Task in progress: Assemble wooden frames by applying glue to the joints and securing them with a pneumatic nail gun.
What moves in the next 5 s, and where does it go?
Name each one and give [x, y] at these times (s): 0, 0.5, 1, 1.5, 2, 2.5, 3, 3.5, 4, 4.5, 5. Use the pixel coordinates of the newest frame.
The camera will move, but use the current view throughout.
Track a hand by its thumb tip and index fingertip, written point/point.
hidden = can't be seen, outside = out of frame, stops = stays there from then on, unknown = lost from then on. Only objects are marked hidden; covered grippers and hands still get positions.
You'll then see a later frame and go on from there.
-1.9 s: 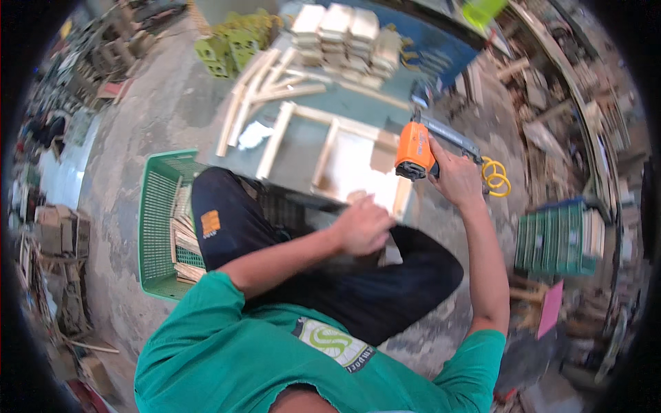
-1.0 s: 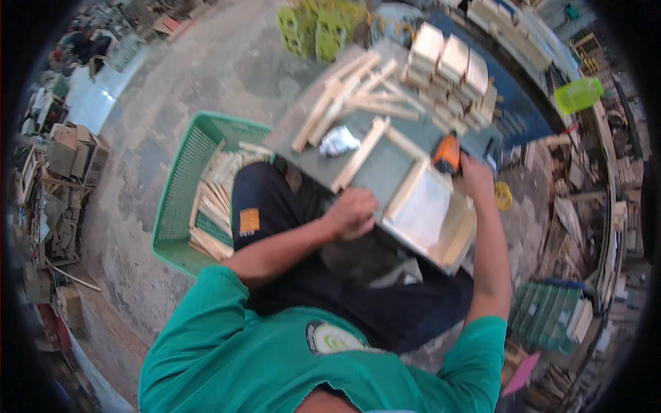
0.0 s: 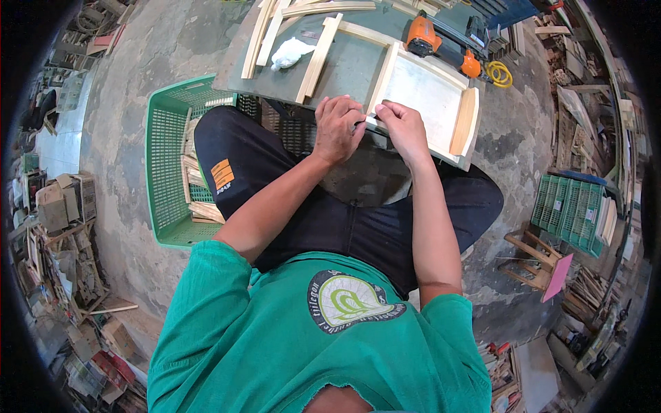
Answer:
orange pneumatic nail gun: [442, 45] [442, 45] [442, 45] [442, 45] [442, 45] [442, 45] [439, 42] [466, 154] [381, 181] [378, 176] [379, 175]
left hand: [361, 127]/[362, 119] [359, 127]/[359, 120] [361, 127]/[362, 120] [359, 126]/[360, 119] [360, 126]/[360, 119] [355, 126]/[356, 117] [357, 129]/[378, 90] [357, 123]/[382, 86] stops
right hand: [378, 107]/[376, 108] [376, 135]/[384, 111] [370, 149]/[369, 119] [368, 144]/[373, 121] [381, 137]/[384, 122] [437, 62]/[445, 40] [448, 65]/[444, 32] [459, 191]/[473, 137] [383, 206]/[381, 168] [388, 192]/[379, 162] [387, 190]/[380, 162]

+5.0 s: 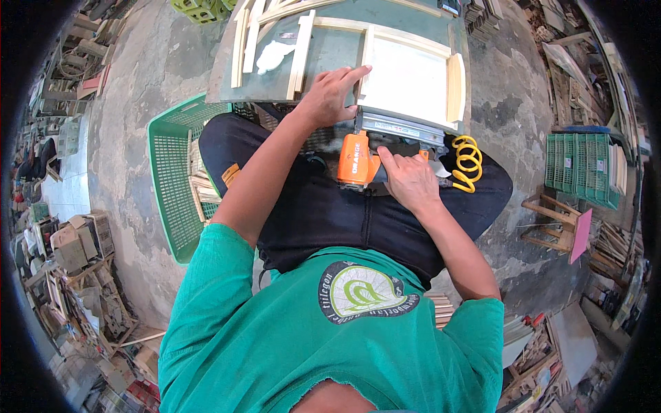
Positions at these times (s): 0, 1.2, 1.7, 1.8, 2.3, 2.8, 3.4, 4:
orange pneumatic nail gun: [381, 156] [381, 156] [469, 114] [482, 76] [427, 20] [414, 19] stops
wooden tray frame with white panel: [410, 78] [409, 78] [406, 76] [406, 76] [406, 76] [406, 76] [405, 79] [378, 74]
left hand: [352, 108]/[368, 67] [352, 109]/[367, 67] [354, 109]/[368, 69] [353, 109]/[367, 70] [354, 117]/[368, 76] [344, 116]/[357, 77] [393, 47]/[395, 42] [328, 47]/[316, 47]
right hand: [393, 170]/[380, 144] [392, 167]/[380, 145] [470, 149]/[472, 97] [484, 112]/[485, 62] [428, 43]/[425, 14] [420, 36]/[420, 24] [375, 130]/[383, 109] [398, 126]/[405, 115]

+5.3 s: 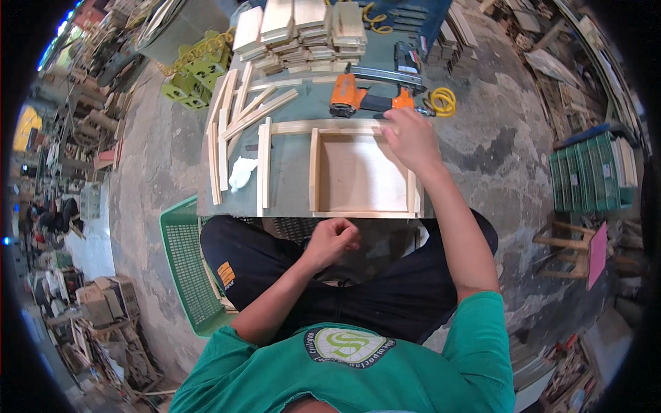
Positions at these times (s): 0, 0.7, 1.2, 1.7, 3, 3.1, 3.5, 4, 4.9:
orange pneumatic nail gun: [372, 95] [372, 95] [372, 95] [372, 95] [372, 95] [372, 95] [372, 95] [372, 95] [469, 155]
wooden tray frame with white panel: [364, 172] [362, 166] [351, 167] [361, 172] stops
left hand: [351, 225]/[355, 232] [306, 172]/[307, 157] [305, 170]/[305, 157] [317, 171]/[315, 158] [393, 214]/[408, 178] [395, 215]/[410, 178] [400, 216]/[414, 178] [405, 217]/[421, 183] [412, 216]/[426, 185]
right hand: [388, 132]/[388, 118] [403, 198]/[413, 183] [370, 178]/[380, 159] [344, 145]/[345, 137] [408, 221]/[413, 210] [408, 222]/[411, 209] [414, 222]/[414, 206] [393, 105]/[391, 82] [474, 183]/[471, 137]

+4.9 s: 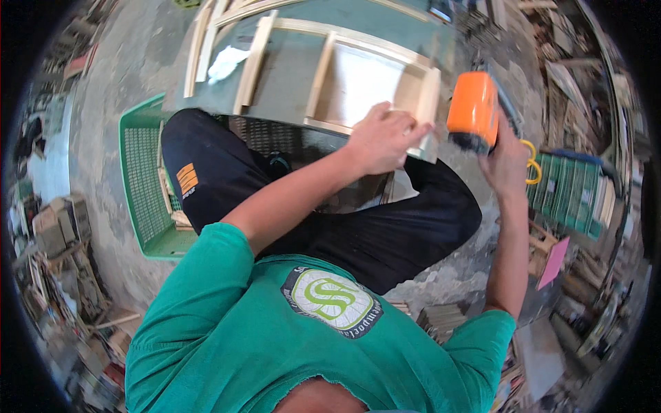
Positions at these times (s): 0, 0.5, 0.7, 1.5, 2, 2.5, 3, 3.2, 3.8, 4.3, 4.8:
orange pneumatic nail gun: [483, 116] [422, 205] [417, 202] [416, 200] [415, 200] [426, 203] [443, 47] [412, 20] [395, 19] stops
left hand: [404, 154]/[428, 127] [396, 146]/[422, 114] [394, 144]/[420, 113] [394, 141]/[418, 112] [393, 142]/[418, 113] [397, 144]/[419, 113] [389, 165]/[384, 160] [344, 167]/[334, 165] [314, 132]/[311, 126] [314, 128]/[315, 122] [310, 126]/[310, 117]
right hand: [478, 143]/[492, 99] [425, 213]/[425, 191] [419, 206]/[417, 190] [418, 205]/[417, 188] [416, 204]/[416, 188] [426, 213]/[427, 191] [446, 76]/[447, 32] [420, 43]/[413, 8] [360, 72]/[364, 70] [329, 106]/[334, 102] [325, 105]/[332, 98]

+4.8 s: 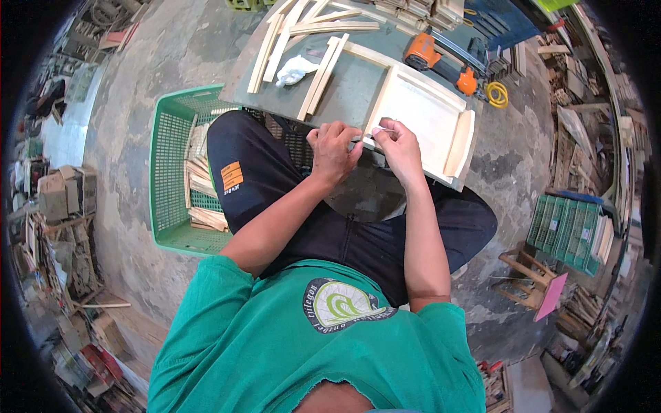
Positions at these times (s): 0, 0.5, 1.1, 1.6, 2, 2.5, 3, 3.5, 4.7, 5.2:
orange pneumatic nail gun: [442, 63] [442, 63] [442, 63] [442, 63] [442, 63] [442, 63] [442, 63] [442, 63] [438, 60] [480, 82]
left hand: [358, 145]/[360, 137] [357, 145]/[359, 138] [359, 144]/[359, 140] [359, 142]/[360, 138] [360, 143]/[360, 137] [358, 143]/[360, 137] [357, 145]/[360, 135] [357, 145]/[360, 136] [353, 145]/[381, 107] [354, 143]/[380, 107]
right hand: [376, 129]/[380, 123] [373, 129]/[378, 123] [373, 128]/[378, 122] [374, 126]/[377, 122] [375, 127]/[378, 122] [374, 130]/[379, 122] [374, 130]/[379, 121] [374, 130]/[379, 121] [442, 77]/[444, 52] [481, 109]/[485, 70]

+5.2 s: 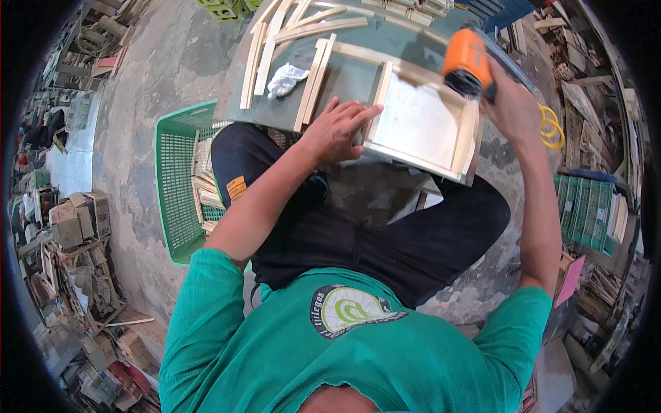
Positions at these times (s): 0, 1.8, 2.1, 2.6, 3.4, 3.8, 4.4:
orange pneumatic nail gun: [479, 70] [382, 201] [382, 201] [382, 199] [382, 199] [396, 214] [515, 248]
left hand: [356, 147]/[378, 107] [360, 140]/[379, 101] [359, 141]/[379, 100] [360, 141]/[379, 100] [360, 140]/[379, 99] [359, 141]/[377, 99] [373, 117]/[365, 90]
right hand: [483, 97]/[483, 56] [386, 206]/[379, 184] [386, 207]/[380, 185] [386, 205]/[379, 183] [385, 204]/[378, 182] [398, 224]/[397, 195] [515, 243]/[511, 236]

